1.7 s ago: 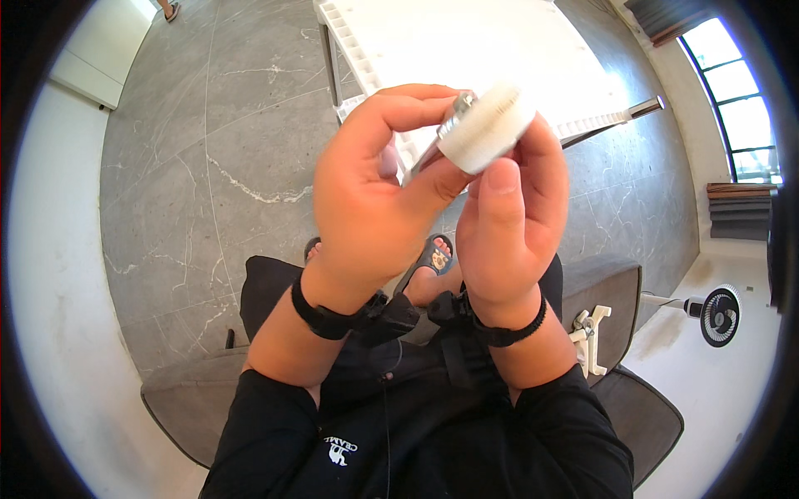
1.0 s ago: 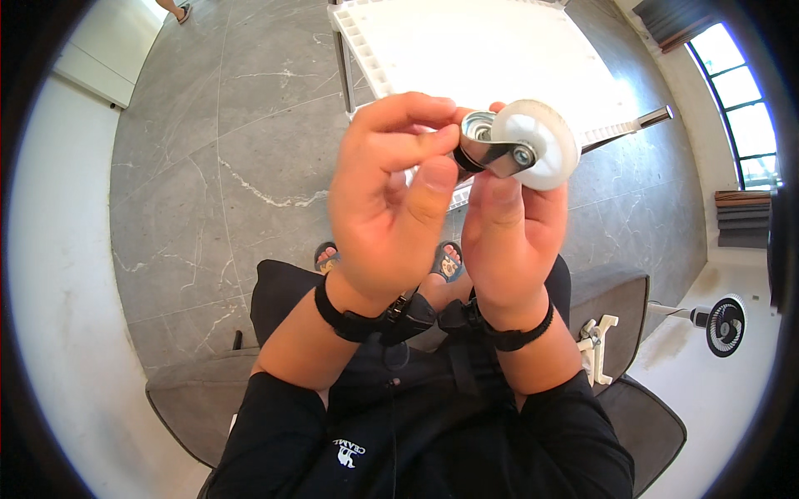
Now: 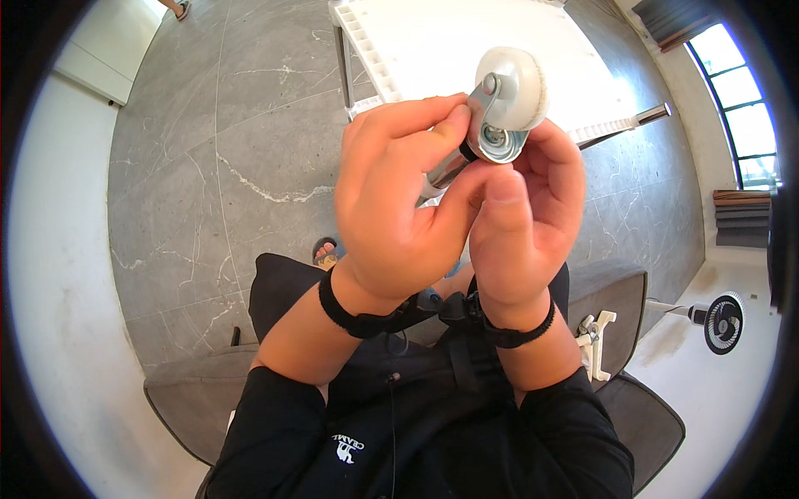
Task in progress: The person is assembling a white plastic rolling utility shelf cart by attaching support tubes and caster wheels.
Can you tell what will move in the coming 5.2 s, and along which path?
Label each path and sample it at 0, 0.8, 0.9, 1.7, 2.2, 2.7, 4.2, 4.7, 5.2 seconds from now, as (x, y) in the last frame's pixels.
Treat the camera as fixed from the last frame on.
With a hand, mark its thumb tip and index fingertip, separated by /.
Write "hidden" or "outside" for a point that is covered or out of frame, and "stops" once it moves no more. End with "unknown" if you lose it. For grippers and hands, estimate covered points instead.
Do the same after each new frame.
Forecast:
white swivel caster wheel: (506, 100) (486, 109) (485, 113) (540, 132) (527, 125) (527, 122) (524, 118) (515, 107) (484, 98)
left hand: (482, 159)/(468, 113) (464, 149)/(461, 71) (482, 157)/(479, 68) (455, 171)/(492, 112) (445, 156)/(462, 97) (448, 153)/(457, 102) (424, 165)/(436, 147) (475, 143)/(497, 95) (492, 168)/(476, 114)
right hand: (495, 175)/(522, 116) (511, 146)/(461, 91) (512, 144)/(451, 95) (478, 169)/(527, 106) (468, 171)/(506, 100) (465, 157)/(501, 97) (512, 161)/(464, 100) (529, 132)/(452, 115) (521, 118)/(451, 93)

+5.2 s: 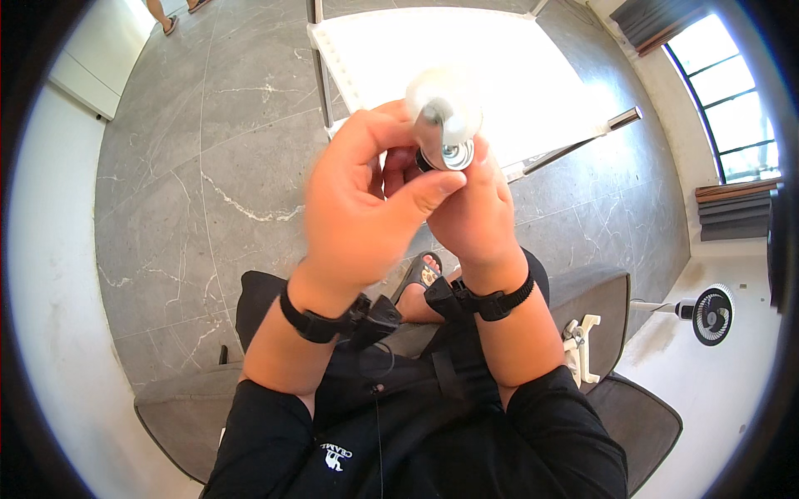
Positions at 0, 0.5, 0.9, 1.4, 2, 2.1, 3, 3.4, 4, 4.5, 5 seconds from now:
white swivel caster wheel: (443, 115) (444, 138) (470, 149) (474, 137) (461, 108) (466, 111) (456, 137) (477, 134) (492, 129) (476, 117) (445, 113)
left hand: (452, 180)/(437, 130) (423, 174)/(423, 143) (410, 166)/(401, 135) (423, 171)/(415, 158) (425, 150)/(421, 105) (434, 156)/(436, 108) (405, 174)/(385, 160) (408, 161)/(392, 133) (450, 169)/(441, 124) (421, 169)/(422, 147) (425, 152)/(434, 110)
right hand: (478, 132)/(414, 112) (462, 166)/(453, 113) (459, 146)/(440, 112) (434, 179)/(451, 112) (470, 153)/(470, 78) (468, 159)/(481, 82) (420, 178)/(495, 125) (444, 161)/(521, 118) (464, 181)/(517, 125) (429, 178)/(487, 124) (468, 152)/(447, 100)

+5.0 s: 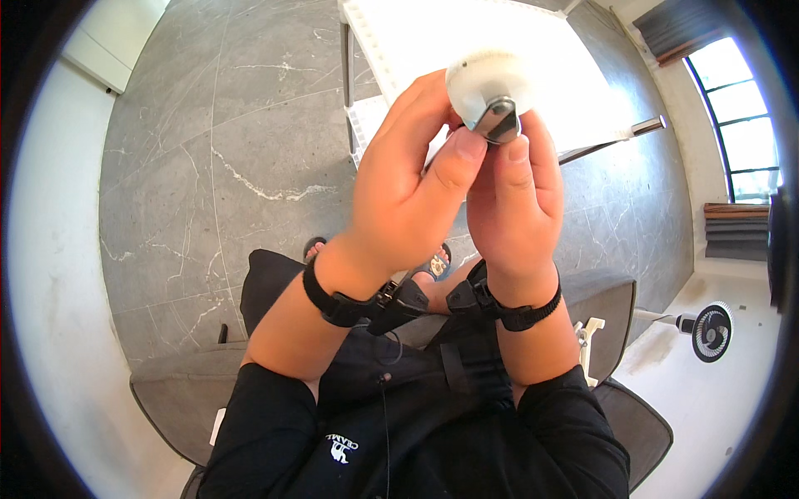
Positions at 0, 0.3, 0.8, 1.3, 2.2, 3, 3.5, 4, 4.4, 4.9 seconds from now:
white swivel caster wheel: (488, 96) (492, 102) (538, 126) (520, 136) (547, 118) (514, 101) (551, 142) (530, 92) (529, 91) (514, 111)
left hand: (466, 134)/(477, 93) (476, 139)/(483, 94) (458, 159)/(468, 138) (462, 130)/(473, 76) (483, 149)/(486, 117) (492, 154)/(489, 86) (481, 156)/(481, 118) (454, 169)/(448, 145) (459, 185)/(465, 89) (439, 202)/(436, 146)
right hand: (510, 139)/(488, 84) (512, 127)/(483, 88) (497, 166)/(523, 93) (527, 119)/(505, 82) (506, 145)/(522, 89) (545, 117)/(506, 84) (490, 165)/(555, 102) (547, 134)/(525, 75) (484, 152)/(547, 101) (523, 170)/(512, 86)

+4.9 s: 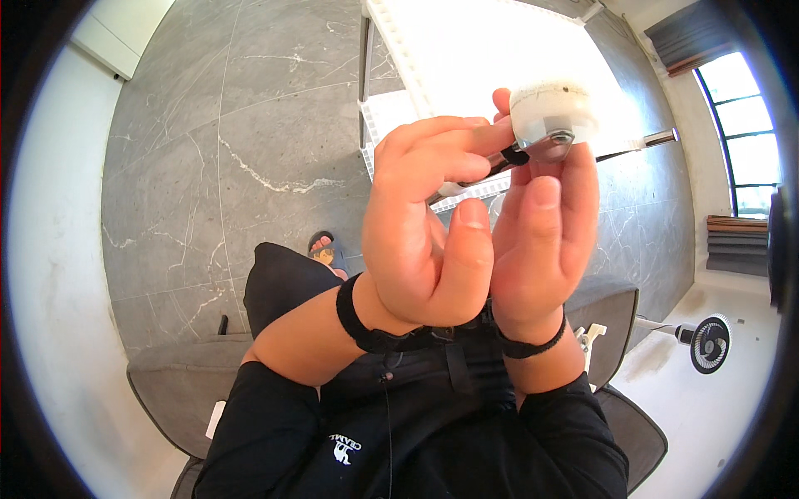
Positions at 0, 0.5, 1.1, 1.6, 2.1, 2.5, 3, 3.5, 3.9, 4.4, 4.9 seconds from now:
white swivel caster wheel: (551, 120) (568, 139) (583, 125) (564, 105) (548, 93) (553, 115) (573, 142) (572, 117) (569, 115) (542, 99) (566, 124)
left hand: (470, 206)/(473, 148) (485, 181)/(449, 55) (532, 328)/(509, 102) (456, 223)/(457, 59) (531, 370)/(518, 156) (484, 276)/(442, 77) (560, 275)/(502, 86) (504, 297)/(482, 114) (513, 209)/(514, 86) (563, 271)/(493, 52) (532, 227)/(518, 98)
right hand: (556, 179)/(545, 94) (517, 201)/(573, 92) (603, 215)/(558, 63) (618, 220)/(616, 116) (597, 305)/(585, 98) (632, 309)/(594, 94) (596, 378)/(613, 101) (659, 217)/(572, 88) (569, 377)/(597, 166) (664, 273)/(586, 98) (521, 382)/(602, 118)

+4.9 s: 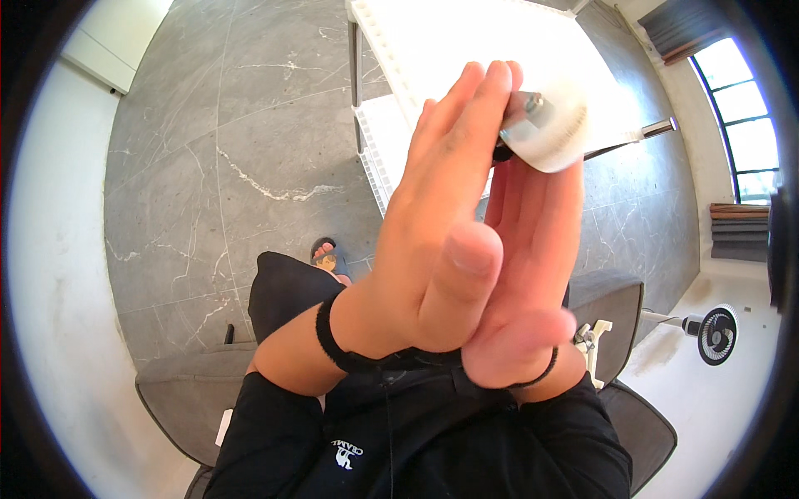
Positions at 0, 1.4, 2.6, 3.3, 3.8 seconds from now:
white swivel caster wheel: (544, 122) (561, 93) (592, 340) (602, 339) (602, 339)
white plastic shelf cart: (481, 52) (481, 52) (529, 116) (536, 115) (529, 113)
left hand: (510, 235)/(500, 97) (517, 302)/(509, 129) (433, 152)/(412, 112) (522, 252)/(481, 175) (357, 47)/(394, 54)
right hand: (505, 393)/(587, 113) (557, 259)/(538, 80) (590, 342)/(595, 342) (488, 253)/(507, 219) (507, 215)/(498, 226)

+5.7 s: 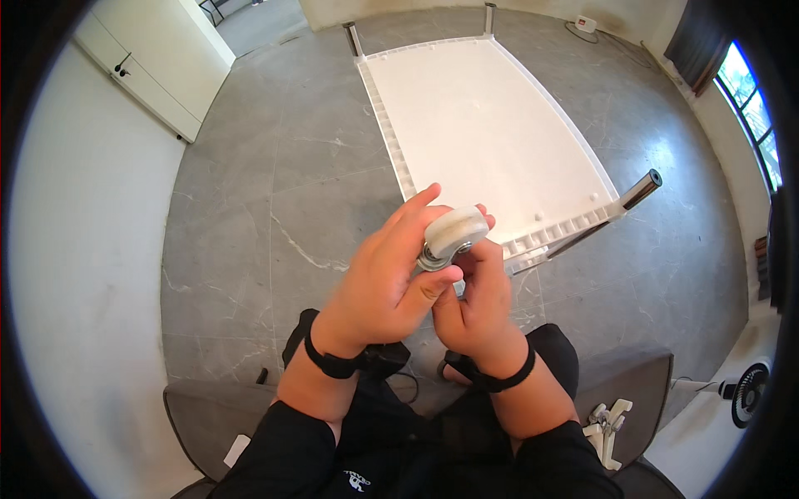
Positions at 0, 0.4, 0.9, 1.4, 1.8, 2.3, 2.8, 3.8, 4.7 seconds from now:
white swivel caster wheel: (452, 236) (443, 233) (434, 234) (427, 263) (454, 278) (470, 258) (445, 242) (498, 251) (517, 219)
white plastic shelf cart: (481, 143) (493, 139) (488, 136) (479, 138) (479, 144) (446, 153) (418, 165) (411, 184) (411, 195)
left hand: (461, 273)/(458, 208) (468, 265)/(445, 200) (434, 257)/(456, 240) (459, 283)/(449, 228) (481, 286)/(475, 242) (492, 273)/(485, 238) (476, 271)/(466, 249) (484, 270)/(474, 251) (485, 269)/(477, 249)
right hand: (431, 271)/(451, 233) (442, 275)/(474, 241) (428, 270)/(460, 236) (414, 303)/(420, 232) (409, 263)/(428, 221) (402, 291)/(566, 187) (441, 300)/(548, 194) (445, 261)/(517, 115) (501, 260)/(532, 194)

